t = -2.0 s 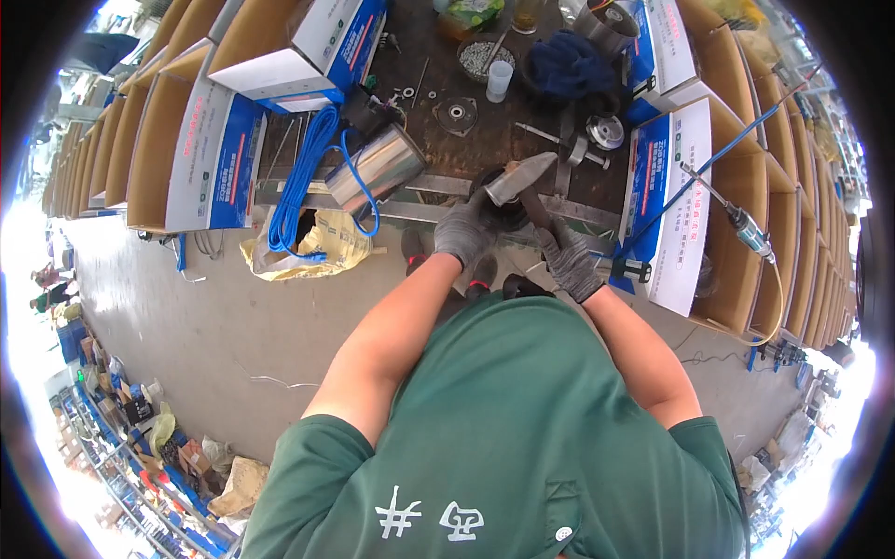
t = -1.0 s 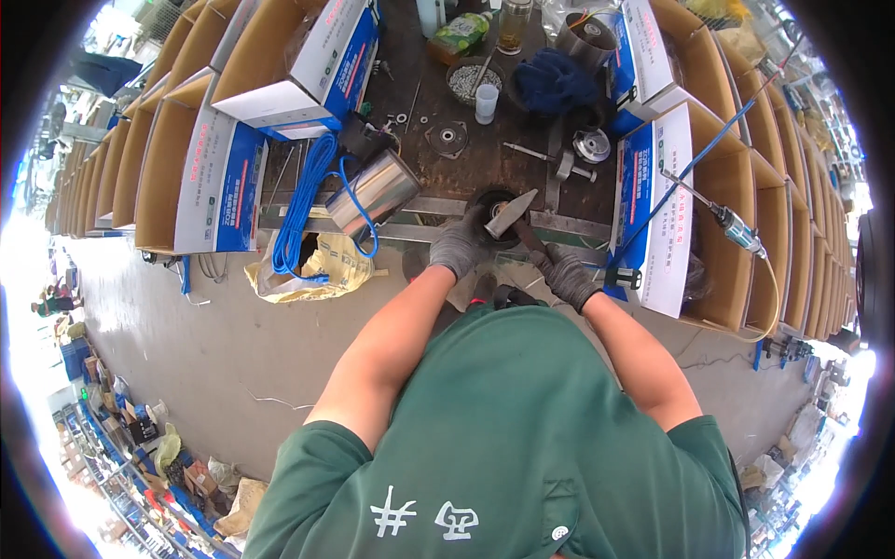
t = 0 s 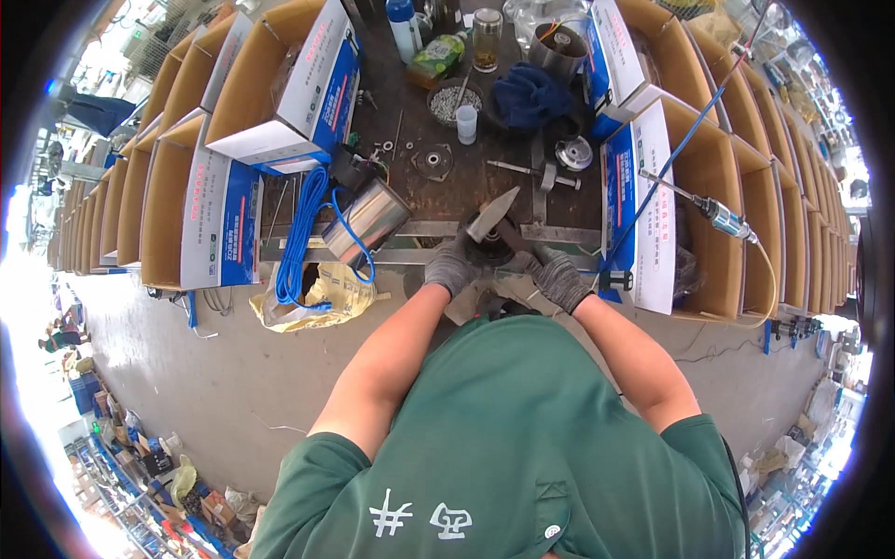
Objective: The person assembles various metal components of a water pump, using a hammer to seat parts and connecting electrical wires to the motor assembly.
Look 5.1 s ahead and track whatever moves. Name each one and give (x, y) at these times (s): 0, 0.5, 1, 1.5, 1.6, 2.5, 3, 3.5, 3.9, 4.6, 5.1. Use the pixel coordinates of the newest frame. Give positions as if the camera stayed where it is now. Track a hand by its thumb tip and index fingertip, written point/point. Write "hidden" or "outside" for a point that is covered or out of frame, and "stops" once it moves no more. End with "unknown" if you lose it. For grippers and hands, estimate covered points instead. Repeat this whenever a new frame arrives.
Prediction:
hammer: (509, 233) (514, 241) (564, 252) (566, 254) (570, 248) (576, 266) stops
steel rotor with shaft: (547, 176) (547, 176) (547, 176) (553, 181) (560, 181) (547, 206) (551, 206) (549, 214) (612, 206) (585, 154) (581, 145)
dark blue cloth: (531, 96) (531, 96) (531, 96) (531, 96) (531, 96) (531, 96) (531, 96) (531, 96) (531, 96) (529, 117) (528, 119)
left hand: (493, 258)/(472, 223) (483, 260)/(477, 228) (490, 185)/(495, 163) (518, 187)/(511, 191) (520, 189)/(515, 199) (449, 238)/(445, 231) (478, 263)/(476, 247) (467, 258)/(467, 247) (512, 137)/(508, 124) (537, 154)/(546, 146) (547, 169)/(544, 151)
right hand: (520, 256)/(526, 250) (522, 261)/(526, 269) (565, 275)/(573, 273) (561, 272)/(570, 261) (561, 249)/(566, 238) (555, 188)/(545, 196) (552, 218)/(566, 177) (548, 230)/(563, 189) (610, 209)/(626, 191) (584, 161)/(602, 141) (585, 146)/(595, 134)

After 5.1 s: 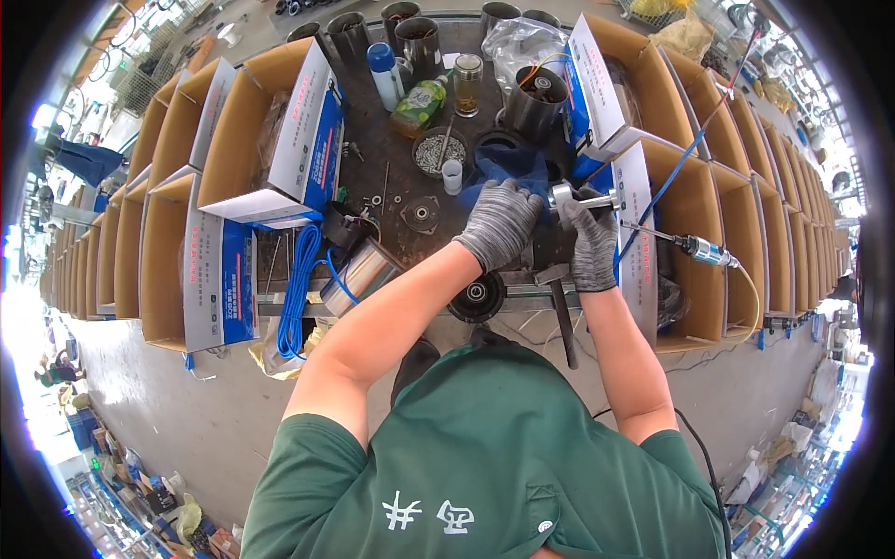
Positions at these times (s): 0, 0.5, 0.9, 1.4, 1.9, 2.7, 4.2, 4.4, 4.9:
steel rotor with shaft: (564, 204) (583, 204) (599, 203) (607, 198) (646, 222) (676, 289) (494, 276) (479, 281) (482, 282)
dark blue cloth: (512, 179) (536, 205) (546, 269) (535, 170) (549, 274) (538, 145) stops
left hand: (532, 225)/(528, 207) (548, 227)/(539, 212) (561, 210)/(565, 211) (564, 222)/(577, 191) (588, 231)/(582, 207) (526, 160)/(531, 135) (470, 302)/(475, 305) (469, 300)/(473, 299) (456, 304)/(448, 293)
right hand: (567, 206)/(576, 189) (583, 215)/(595, 184) (600, 219)/(616, 179) (612, 196)/(622, 174) (649, 233)/(670, 206) (666, 304)/(697, 279) (489, 283)/(495, 247) (478, 301)/(480, 256) (483, 306)/(487, 262)

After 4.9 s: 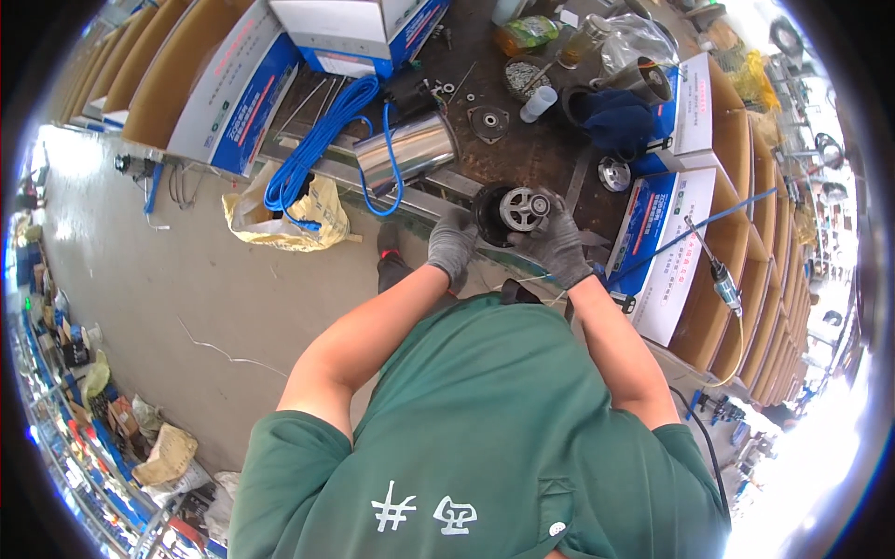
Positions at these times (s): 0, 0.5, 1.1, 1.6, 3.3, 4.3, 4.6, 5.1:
hammer: (587, 252) (574, 267) (602, 245) (599, 236) (570, 223) (589, 248) (577, 245) (586, 236)
steel rotor with shaft: (522, 210) (509, 197) (521, 184) (519, 183) (517, 195) (518, 202) (509, 205) (509, 207)
left hand: (475, 224)/(471, 211) (509, 204)/(523, 185) (523, 195)/(523, 168) (527, 196)/(523, 169) (517, 205)/(521, 190) (521, 210)/(520, 179) (474, 263)/(470, 251) (385, 260)/(380, 256)
right hand: (513, 234)/(534, 193) (559, 269)/(569, 266) (575, 256)/(592, 245) (568, 233)/(588, 219) (561, 253)/(575, 248) (568, 261)/(569, 258) (561, 254)/(564, 250) (513, 224)/(505, 191)

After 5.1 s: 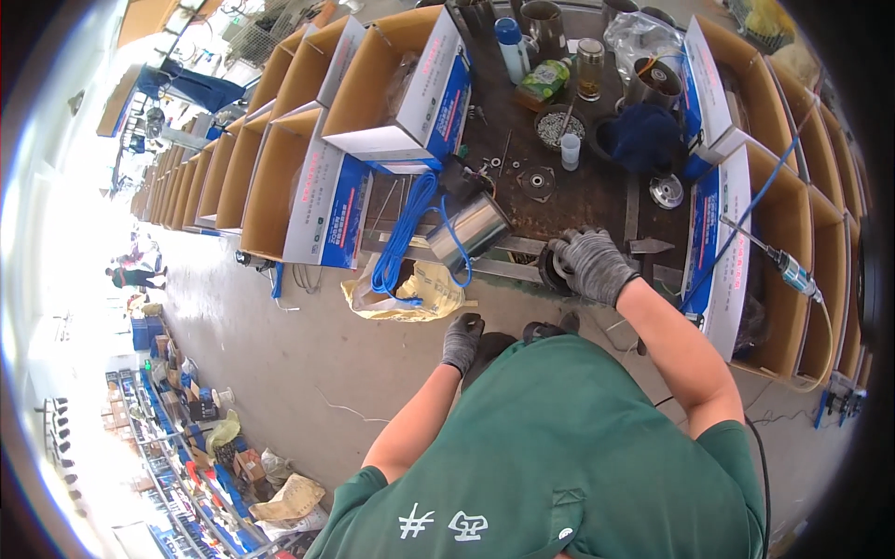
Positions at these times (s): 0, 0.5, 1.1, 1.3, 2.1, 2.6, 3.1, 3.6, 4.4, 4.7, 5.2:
stainless steel motor housing: (468, 231) (468, 231) (468, 231) (468, 231) (475, 232) (468, 222) (463, 214) (450, 203) (516, 189) (526, 192) (545, 193)
left hand: (481, 321)/(478, 318) (471, 289)/(467, 280) (457, 293)/(459, 279) (428, 260)/(426, 249) (456, 230)/(486, 235) (434, 204)/(467, 205) (426, 217)/(437, 214) (424, 239)/(407, 222) (481, 206)/(489, 205) (476, 242)/(473, 224) (525, 279)/(522, 238)
right hand: (572, 273)/(559, 245) (563, 278)/(563, 268) (582, 274)/(574, 252) (586, 269)/(596, 256) (521, 213)/(522, 214) (477, 195)/(483, 173) (489, 184)/(473, 158) (479, 153)/(472, 151) (551, 129)/(538, 141) (572, 135)/(549, 144) (589, 135)/(569, 140)

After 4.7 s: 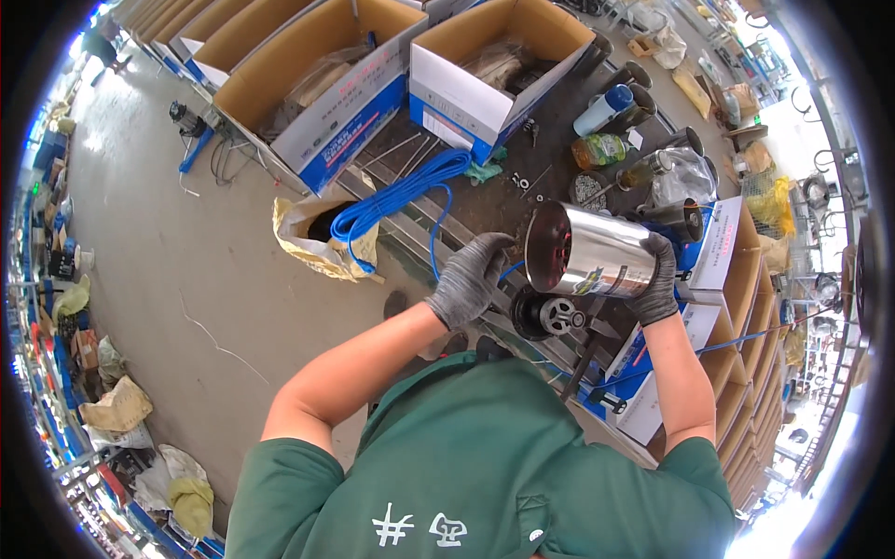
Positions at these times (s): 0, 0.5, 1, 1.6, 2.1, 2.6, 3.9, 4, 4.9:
stainless steel motor housing: (590, 252) (599, 260) (611, 285) (578, 309) (563, 309) (543, 308) (543, 316) (546, 315) (555, 311)
black pump cap with wires and blue cable: hidden hidden (596, 236) (570, 255) (567, 255) (553, 222) (536, 270) stops
left hand: (505, 258)/(511, 239) (540, 320)/(560, 284) (488, 267)/(497, 285) (522, 306)/(530, 269) (553, 268)/(546, 266) (542, 240)/(536, 232) (528, 331)/(521, 283) (527, 332)/(522, 284) (514, 320)/(518, 278)
right hand: (653, 237)/(618, 222) (660, 245)/(632, 230) (652, 259)/(640, 222) (592, 324)/(615, 265) (574, 331)/(596, 278) (551, 341)/(566, 285) (561, 339)/(571, 281) (564, 338)/(577, 279) (547, 313)/(576, 264)

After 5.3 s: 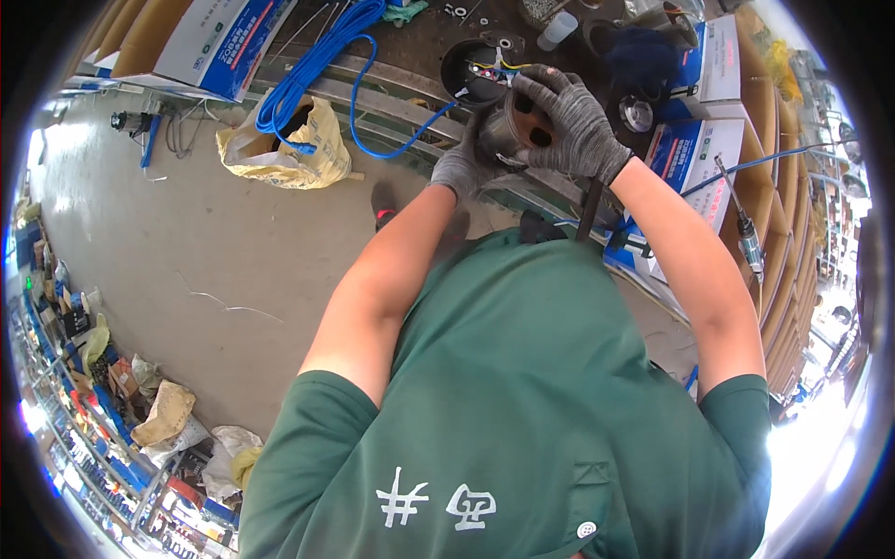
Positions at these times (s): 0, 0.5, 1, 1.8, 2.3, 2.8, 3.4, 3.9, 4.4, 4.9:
stainless steel motor housing: (515, 129) (519, 129) (510, 123) (512, 121) (517, 131) (509, 123) (515, 138) (515, 126) (528, 114) (532, 113)
left hand: (516, 163)/(516, 132) (511, 177)/(488, 114) (498, 138)/(493, 119) (512, 167)/(475, 114) (513, 166)/(477, 113) (497, 153)/(496, 124) (514, 158)/(489, 118) (514, 177)/(487, 119) (451, 135)/(451, 119) (495, 119)/(518, 77)
right hand: (528, 149)/(517, 80) (531, 145)/(522, 78) (531, 130)/(520, 68) (522, 134)/(519, 70) (523, 123)/(528, 64) (519, 110)/(527, 64) (530, 129)/(517, 81) (529, 117)/(516, 75) (585, 127)/(602, 113) (487, 177)/(537, 163)

